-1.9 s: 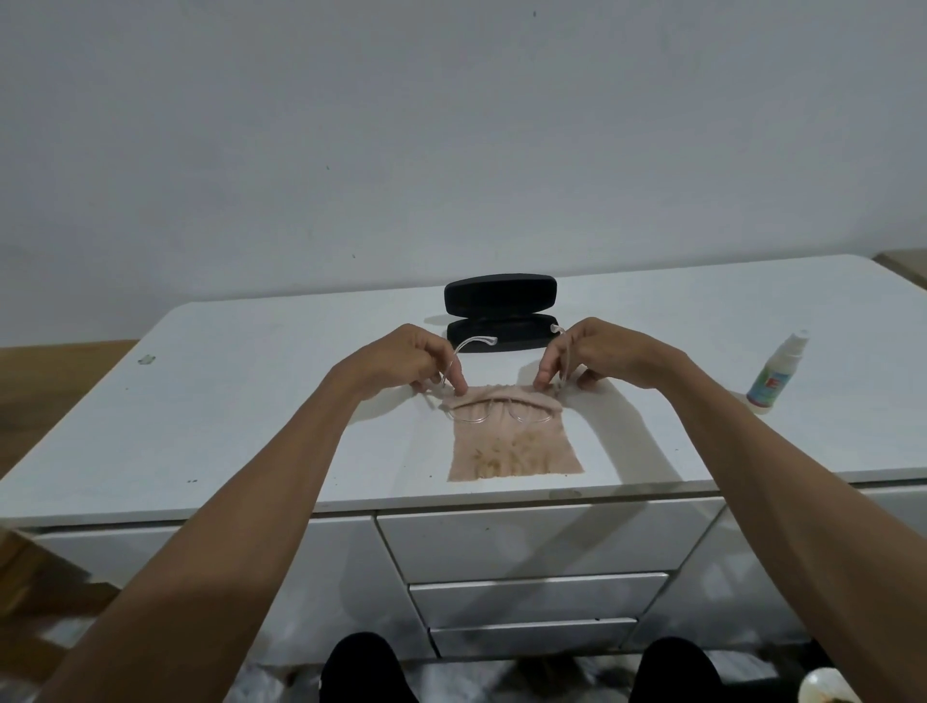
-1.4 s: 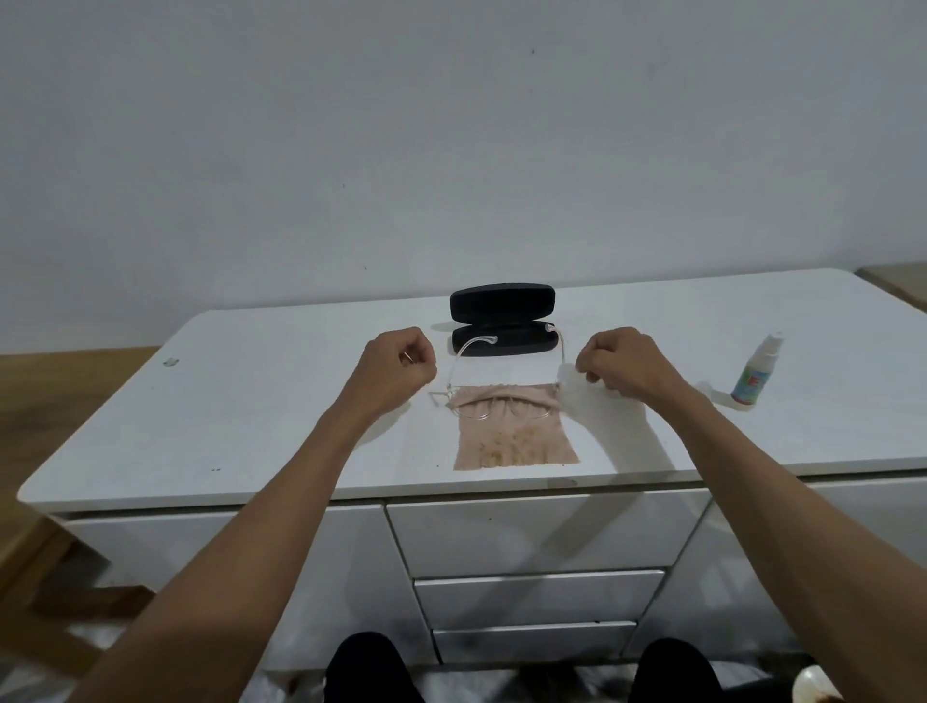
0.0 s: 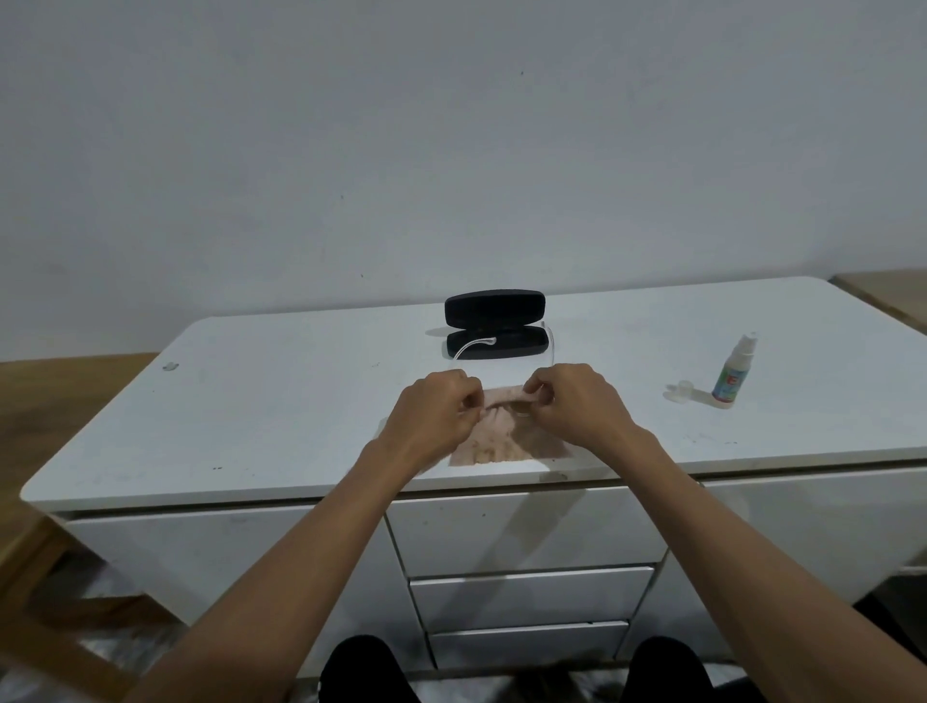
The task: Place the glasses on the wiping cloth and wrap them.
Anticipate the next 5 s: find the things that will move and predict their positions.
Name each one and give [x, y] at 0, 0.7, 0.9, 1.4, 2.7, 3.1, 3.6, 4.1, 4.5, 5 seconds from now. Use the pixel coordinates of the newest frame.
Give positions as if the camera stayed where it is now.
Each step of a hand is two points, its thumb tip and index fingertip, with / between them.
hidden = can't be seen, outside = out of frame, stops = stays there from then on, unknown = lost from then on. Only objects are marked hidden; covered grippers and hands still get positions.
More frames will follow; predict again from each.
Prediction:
beige wiping cloth: [503, 425] [503, 423] [503, 426] [499, 401] [501, 407] [501, 407] [499, 408] [498, 407] [496, 408] [493, 399]
left hand: [481, 407]/[480, 408] [485, 459]/[481, 445] [472, 455]/[478, 452] [457, 385]/[462, 385] [466, 389]/[479, 379] [455, 369]/[459, 360] [475, 421]/[474, 397] [476, 420]/[473, 398] [475, 418]/[473, 398] [467, 412]/[464, 396]
right hand: [525, 404]/[527, 396] [542, 454]/[532, 441] [545, 444]/[537, 442] [540, 376]/[535, 377] [542, 363]/[534, 351] [528, 379]/[515, 373] [524, 410]/[525, 398] [526, 413]/[521, 402] [531, 407]/[521, 408] [527, 399]/[524, 393]

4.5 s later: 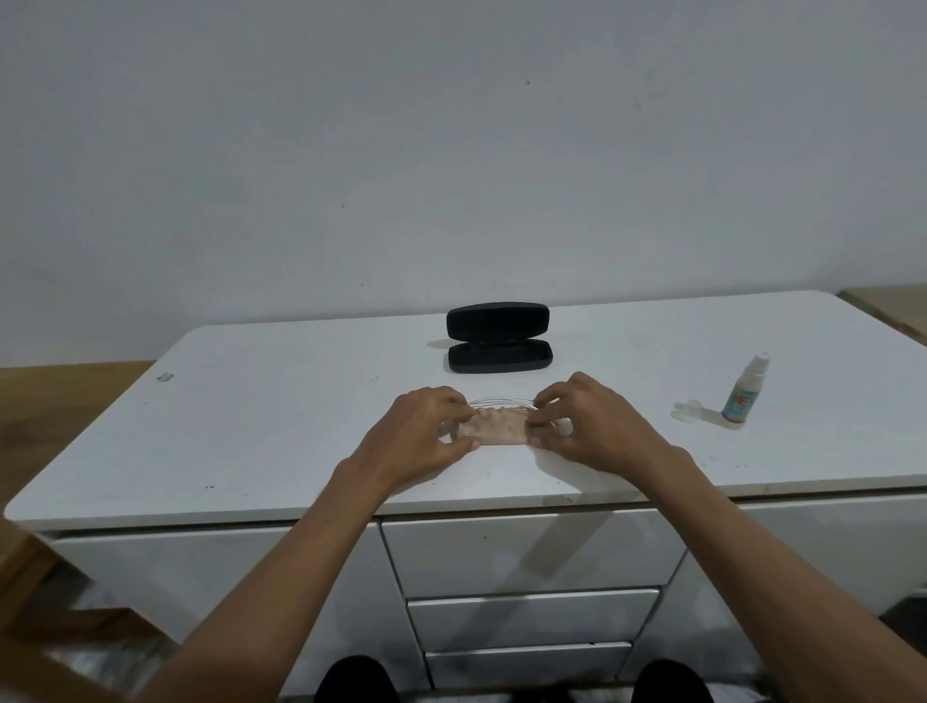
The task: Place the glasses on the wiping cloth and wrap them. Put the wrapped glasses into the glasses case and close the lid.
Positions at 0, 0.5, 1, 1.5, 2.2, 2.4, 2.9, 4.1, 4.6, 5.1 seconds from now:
clear-framed glasses: [500, 410] [497, 400] [497, 350] [494, 334] [496, 342] [497, 343] [496, 343] [496, 343] [496, 343] hidden
beige wiping cloth: [498, 426] [496, 417] [493, 365] [490, 347] [493, 352] [495, 351] [494, 352] [496, 353] [496, 353] hidden
left hand: [477, 437]/[475, 415] [469, 430]/[466, 414] [464, 379]/[464, 369] [468, 355]/[470, 343] [471, 369]/[471, 357] [464, 371]/[467, 367] [462, 366]/[463, 367] [456, 295]/[461, 309] [459, 321]/[462, 321] [469, 371]/[465, 337]
right hand: [535, 426]/[524, 426] [531, 417]/[528, 411] [531, 373]/[532, 373] [517, 347]/[516, 346] [526, 356]/[518, 354] [533, 362]/[519, 362] [538, 366]/[532, 361] [536, 296]/[534, 304] [538, 320]/[538, 321] [529, 364]/[529, 338]

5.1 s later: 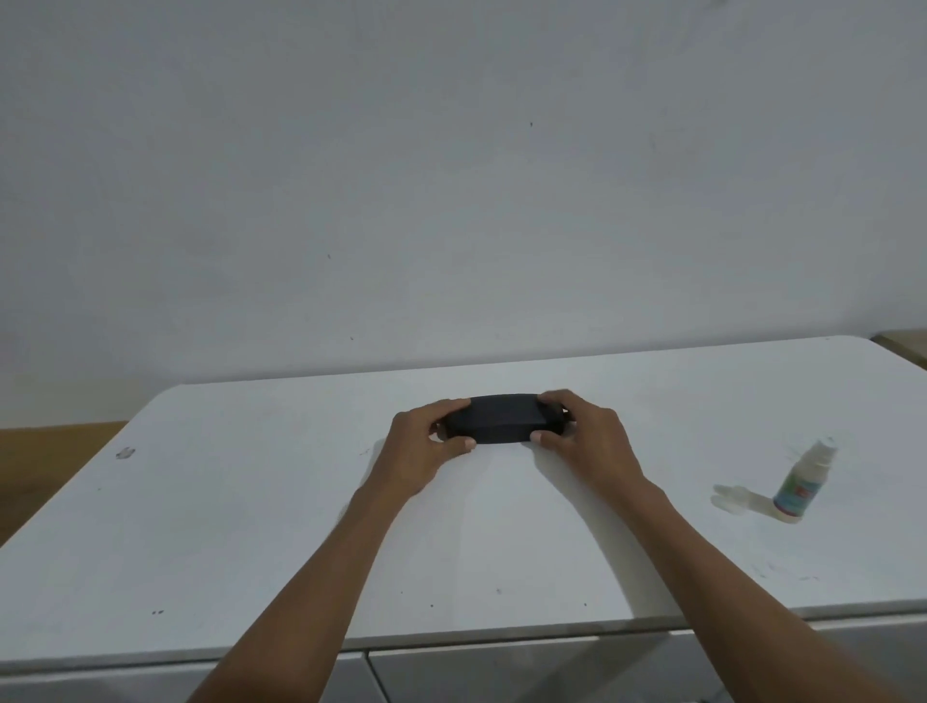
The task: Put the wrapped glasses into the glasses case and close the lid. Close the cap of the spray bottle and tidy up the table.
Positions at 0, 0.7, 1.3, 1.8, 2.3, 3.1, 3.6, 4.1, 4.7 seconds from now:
black glasses case: [503, 417] [490, 363] stops
small spray bottle: [804, 480] [804, 480] [804, 480] [804, 480] [804, 480] [803, 476] [802, 476] [794, 462] [622, 374]
clear bottle cap: [736, 499] [736, 499] [736, 499] [736, 499] [736, 499] [828, 437] [821, 442] [802, 428] [627, 347]
left hand: [472, 444]/[466, 403] [463, 378]/[453, 350] [464, 375]/[450, 348] [648, 446]/[645, 415] [766, 511]/[757, 463] [837, 450]/[845, 428] [829, 460]/[829, 441] [731, 459]/[706, 420] [551, 416]/[515, 391]
right hand: [540, 436]/[539, 405] [522, 371]/[525, 348] [525, 360]/[530, 337] [700, 351]/[688, 329] [806, 481]/[848, 455] [798, 482]/[800, 473] [794, 482]/[796, 478] [783, 472]/[793, 468] [616, 379]/[618, 378]

